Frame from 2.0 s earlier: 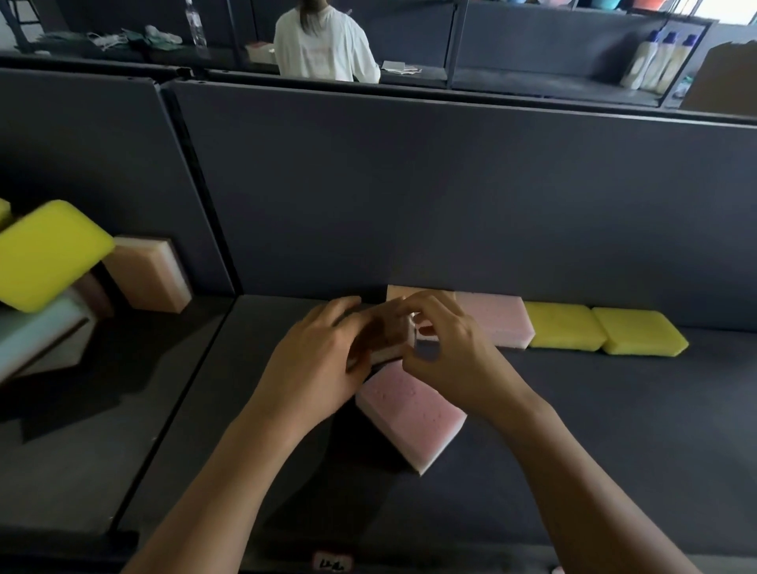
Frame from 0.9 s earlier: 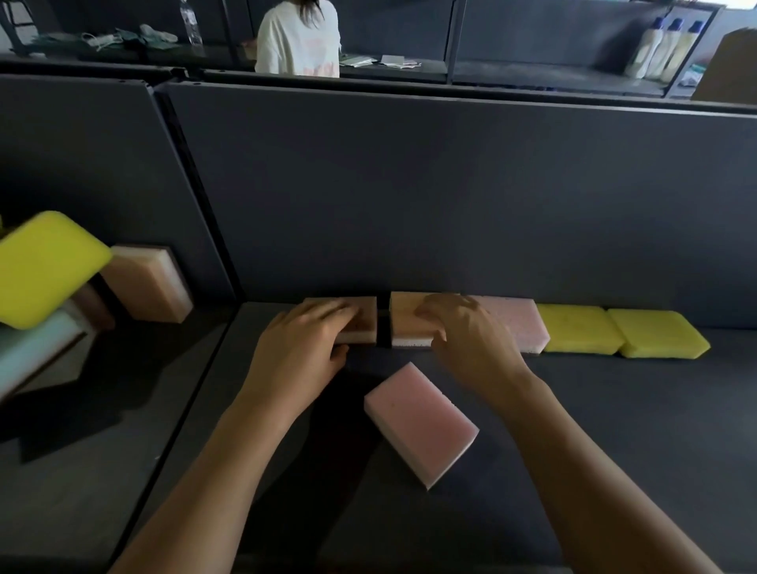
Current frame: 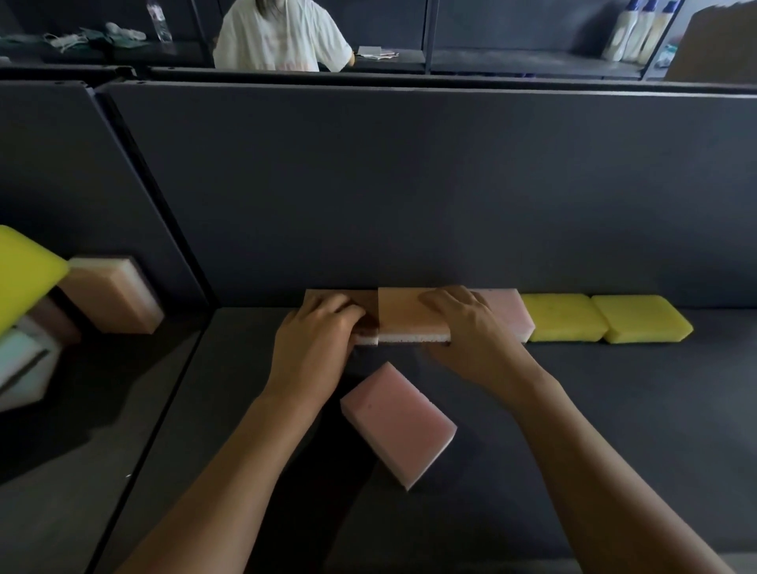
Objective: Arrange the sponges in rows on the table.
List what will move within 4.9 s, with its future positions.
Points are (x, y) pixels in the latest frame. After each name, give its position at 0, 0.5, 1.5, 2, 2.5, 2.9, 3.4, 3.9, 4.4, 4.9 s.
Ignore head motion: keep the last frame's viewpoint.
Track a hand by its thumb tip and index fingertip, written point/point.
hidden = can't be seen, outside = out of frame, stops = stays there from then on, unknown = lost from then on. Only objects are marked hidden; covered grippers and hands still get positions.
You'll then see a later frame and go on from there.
pink sponge: (399, 424) (399, 424) (391, 414) (329, 395) (256, 369) (248, 334) (266, 318) (275, 317) (269, 316) (269, 316)
left hand: (349, 337)/(364, 314) (346, 334)/(359, 309) (391, 444)/(394, 380) (331, 439)/(328, 369) (264, 404)/(259, 341) (253, 358)/(258, 302) (266, 337)/(279, 299) (279, 337)/(289, 299) (329, 343)/(330, 294) (405, 354)/(404, 313)
right hand: (424, 344)/(423, 297) (441, 343)/(426, 309) (412, 418)/(417, 372) (347, 429)/(350, 370) (286, 371)/(294, 332) (336, 332)/(335, 301) (355, 332)/(357, 297) (360, 330)/(362, 294) (387, 338)/(397, 303) (448, 351)/(452, 304)

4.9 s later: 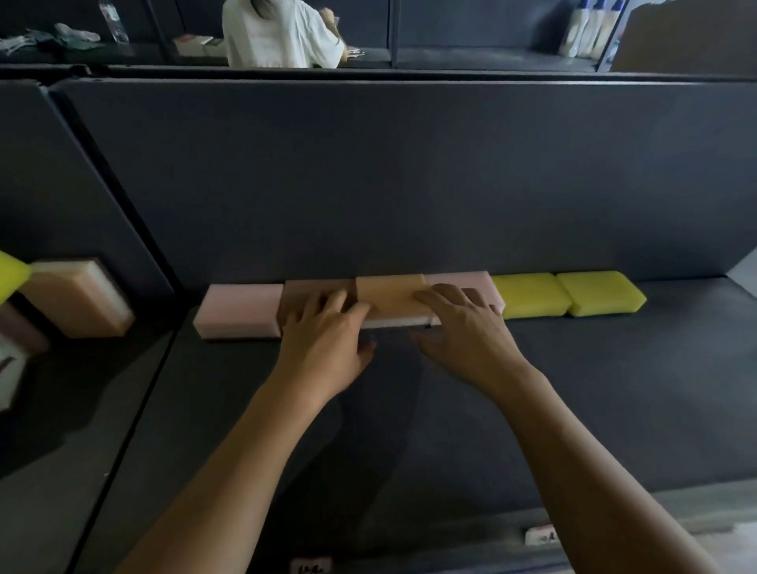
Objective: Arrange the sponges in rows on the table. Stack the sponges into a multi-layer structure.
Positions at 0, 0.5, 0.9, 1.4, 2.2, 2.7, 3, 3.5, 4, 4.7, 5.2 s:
yellow scouring sponge: (8, 275) (8, 275) (8, 275) (8, 275) (8, 275) (8, 275) (8, 275) outside outside (222, 395) (316, 411)
orange and white sponge: (78, 298) (78, 298) (78, 298) (78, 298) (78, 298) (78, 298) (78, 298) (78, 298) (72, 311) (335, 390) (413, 380)
left hand: (374, 337)/(372, 299) (427, 351)/(418, 308) (545, 340)/(538, 298) (562, 333)/(558, 295) (410, 465)/(389, 432) (163, 513)/(141, 487) (11, 462)/outside outside outside (235, 439)/(229, 356) (355, 432)/(343, 339)
right hand: (414, 332)/(416, 288) (460, 338)/(455, 301) (563, 328)/(566, 290) (586, 322)/(584, 291) (440, 428)/(422, 398) (176, 478)/(155, 430) (62, 412)/(44, 364) (61, 355)/(56, 312) (61, 330)/(53, 284) (346, 376)/(354, 356) (440, 362)/(443, 347)

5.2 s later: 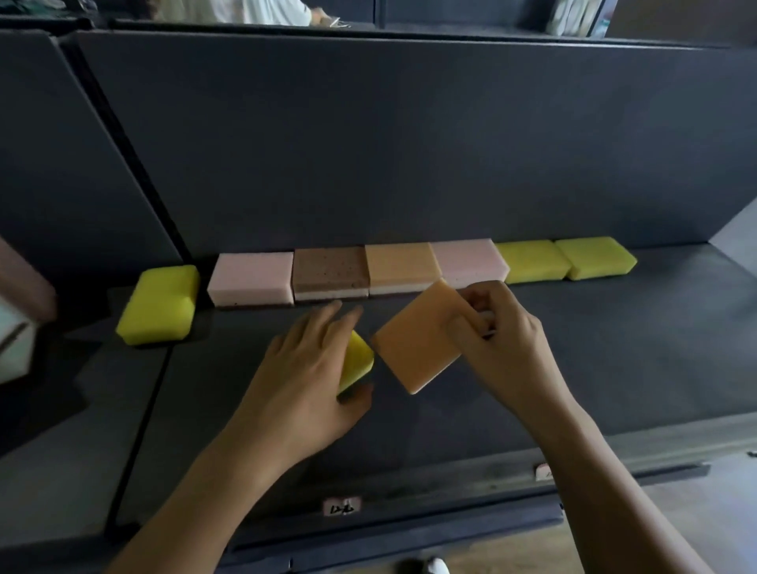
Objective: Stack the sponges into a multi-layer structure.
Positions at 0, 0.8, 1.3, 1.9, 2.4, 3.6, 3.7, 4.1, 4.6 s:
yellow scouring sponge: (343, 361) (335, 354) (335, 354) (335, 354) (335, 354) (335, 354) (335, 354) (337, 357) (462, 355)
orange and white sponge: (428, 336) (441, 311) (451, 298) (479, 273) (477, 243) (466, 243) stops
left hand: (378, 383)/(364, 297) (442, 352)/(437, 262) (458, 335)/(453, 257) (476, 302)/(458, 236) (436, 286)/(429, 233) (426, 295)/(424, 252) (421, 295)/(414, 249) (365, 390)/(313, 313) (449, 390)/(421, 318)
right hand: (456, 315)/(459, 301) (457, 342)/(459, 267) (468, 329)/(471, 266) (493, 307)/(487, 237) (487, 272)/(479, 218) (471, 272)/(464, 218) (469, 273)/(465, 212) (397, 337)/(385, 299) (456, 382)/(441, 302)

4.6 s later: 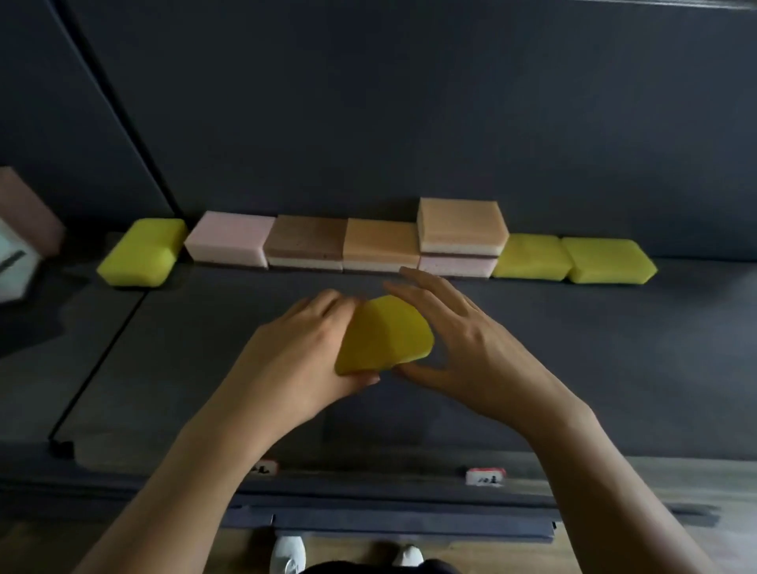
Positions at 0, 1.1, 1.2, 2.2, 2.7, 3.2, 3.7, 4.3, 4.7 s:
yellow scouring sponge: (382, 336) (583, 246) (579, 238) (536, 238) (542, 240) stops
left hand: (384, 374)/(370, 296) (517, 278)/(530, 214) (500, 269)/(511, 212) (459, 257)/(486, 212) (393, 246)/(384, 213) (96, 308)/(76, 277) outside outside outside
right hand: (394, 367)/(387, 281) (571, 282)/(566, 232) (570, 271)/(564, 222) (527, 266)/(521, 224) (432, 222)/(421, 196) (123, 284)/(106, 243) outside (53, 267)/(83, 227) (74, 269)/(114, 239)

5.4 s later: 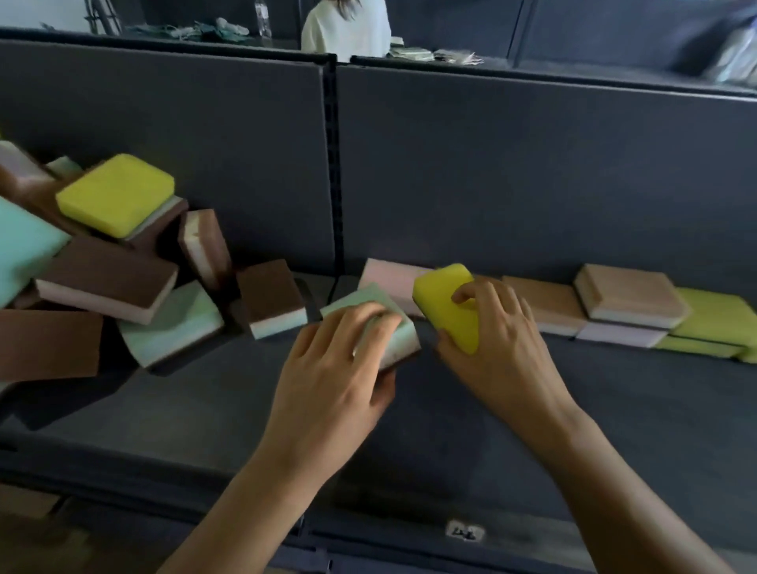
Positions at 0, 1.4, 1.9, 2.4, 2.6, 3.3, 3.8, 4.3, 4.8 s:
yellow scouring sponge: (452, 305) (664, 397) (702, 395) (726, 391) (738, 386) (727, 380) (720, 369) (743, 369) (743, 369)
mint green sponge: (371, 324) (482, 381) stops
left hand: (387, 371)/(391, 320) (655, 436)/(638, 342) (704, 433)/(681, 348) (700, 413)/(705, 339) (719, 389)/(704, 332) (715, 399)/(699, 368) (713, 395)/(694, 364) (681, 391)/(664, 358) (506, 379)/(484, 355)
right hand: (441, 343)/(460, 300) (693, 447)/(672, 392) (701, 439)/(702, 385) (730, 430)/(725, 380) (740, 421)/(729, 373) (724, 413)/(710, 372) (717, 401)/(699, 362) (703, 385)/(689, 346) (554, 371)/(538, 344)

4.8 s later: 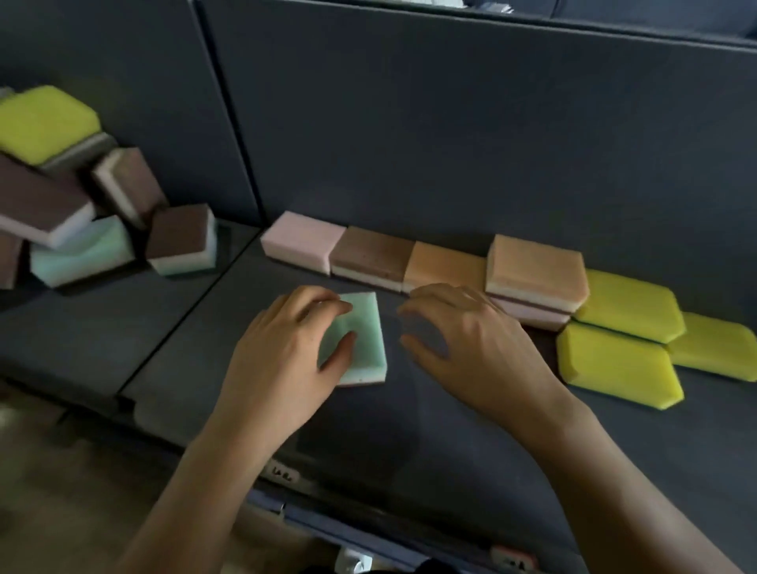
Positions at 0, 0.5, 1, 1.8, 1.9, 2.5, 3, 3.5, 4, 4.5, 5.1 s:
mint green sponge: (350, 338) (345, 334) (369, 344) (406, 290) (418, 275) (454, 254) (452, 258) (446, 252) (446, 252) (446, 252) hidden
mint sponge with dark brown pad: (182, 238) (182, 238) (182, 238) (182, 238) (182, 238) (182, 238) (182, 238) (182, 238) (182, 238) (182, 238) (165, 227)
left hand: (349, 337)/(342, 311) (290, 336)/(296, 309) (344, 378)/(345, 291) (407, 327)/(425, 253) (422, 310)/(439, 237) (460, 277)/(479, 220) (451, 283)/(470, 238) (422, 283)/(420, 237) (193, 350)/(165, 314) (59, 287)/(44, 255) (72, 236)/(24, 196)
right hand: (408, 337)/(404, 309) (294, 366)/(347, 308) (368, 380)/(367, 315) (447, 339)/(465, 262) (487, 312)/(502, 244) (522, 305)/(522, 254) (522, 304)/(521, 253) (486, 283)/(487, 230) (246, 320)/(242, 271) (128, 252)/(161, 215) (122, 250)/(133, 193)

